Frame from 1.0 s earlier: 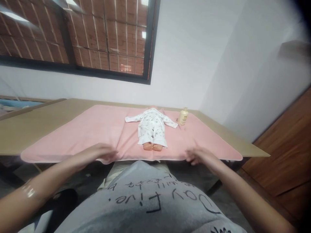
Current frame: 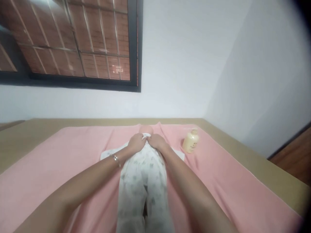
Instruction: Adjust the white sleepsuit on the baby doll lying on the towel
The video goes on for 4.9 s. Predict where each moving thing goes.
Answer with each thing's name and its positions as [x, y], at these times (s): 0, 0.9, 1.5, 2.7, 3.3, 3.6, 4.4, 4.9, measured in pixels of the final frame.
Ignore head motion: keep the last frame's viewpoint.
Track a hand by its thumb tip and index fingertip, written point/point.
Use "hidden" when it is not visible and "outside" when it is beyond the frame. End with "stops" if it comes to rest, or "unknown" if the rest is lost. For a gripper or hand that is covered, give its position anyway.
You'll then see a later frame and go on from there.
baby doll in white patterned sleepsuit: [145, 166] [146, 163] [145, 164] [144, 161] [143, 160] [145, 159] [144, 159] [144, 155]

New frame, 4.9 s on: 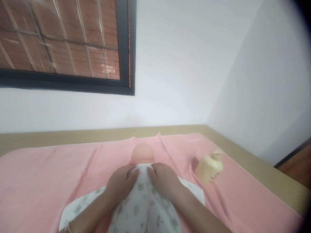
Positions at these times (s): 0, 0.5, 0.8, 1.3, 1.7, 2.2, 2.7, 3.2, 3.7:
baby doll in white patterned sleepsuit: [144, 202] [136, 199] [134, 198] [134, 196] [133, 195] [134, 189] [143, 201] [156, 219] [156, 219]
left hand: [138, 168]/[137, 177] [132, 166]/[133, 176] [133, 166]/[133, 176] [133, 167]/[133, 177] [132, 167]/[131, 177] [132, 167]/[131, 177] [133, 167]/[133, 173] [190, 147]/[199, 155] [198, 139]/[206, 148]
right hand: [152, 167]/[154, 175] [135, 203]/[133, 170] [134, 209]/[132, 172] [133, 209]/[130, 175] [133, 207]/[131, 173] [135, 202]/[131, 172] [140, 205]/[136, 178] [231, 138]/[226, 126] [225, 156]/[221, 161]

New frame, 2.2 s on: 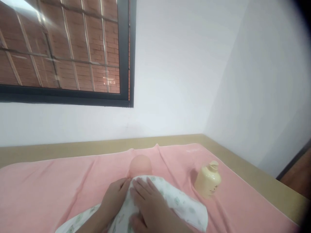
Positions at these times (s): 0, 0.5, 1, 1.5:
baby doll in white patterned sleepsuit: [132, 207] [141, 220] outside outside
left hand: [130, 182]/[129, 192] [131, 182]/[131, 189] [186, 160]/[196, 168] [195, 151]/[204, 160]
right hand: [133, 221]/[129, 187] [137, 224]/[134, 194] [224, 150]/[220, 138] [221, 168]/[218, 174]

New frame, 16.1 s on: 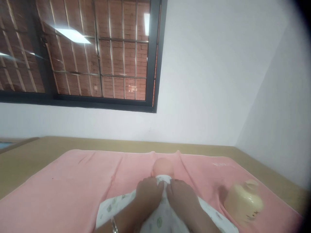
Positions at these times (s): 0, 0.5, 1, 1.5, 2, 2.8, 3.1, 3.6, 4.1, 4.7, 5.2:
baby doll in white patterned sleepsuit: [163, 215] [167, 213] [165, 215] [163, 214] [166, 215] [166, 227] [166, 229] [166, 232] [166, 232] [168, 232] outside
right hand: [170, 183]/[171, 191] [172, 182]/[172, 192] [172, 182]/[173, 191] [171, 184]/[173, 192] [173, 185]/[173, 193] [171, 179]/[174, 191] [171, 180]/[174, 192] [171, 180]/[175, 191] [171, 180]/[175, 192] [172, 181]/[176, 193] [173, 183]/[178, 196]

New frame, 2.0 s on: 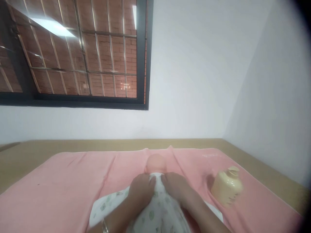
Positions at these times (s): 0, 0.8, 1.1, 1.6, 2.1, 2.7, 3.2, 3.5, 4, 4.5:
baby doll in white patterned sleepsuit: [158, 208] [158, 219] [158, 221] [158, 224] [158, 224] [160, 224] [160, 232] [161, 231] [162, 225] [162, 223]
left hand: [152, 176]/[152, 186] [155, 176]/[151, 185] [155, 176]/[152, 186] [155, 177]/[152, 186] [155, 177]/[152, 187] [155, 178]/[153, 186] [156, 180]/[154, 191] [156, 180]/[155, 192] [157, 178]/[153, 189] [155, 177]/[153, 187]

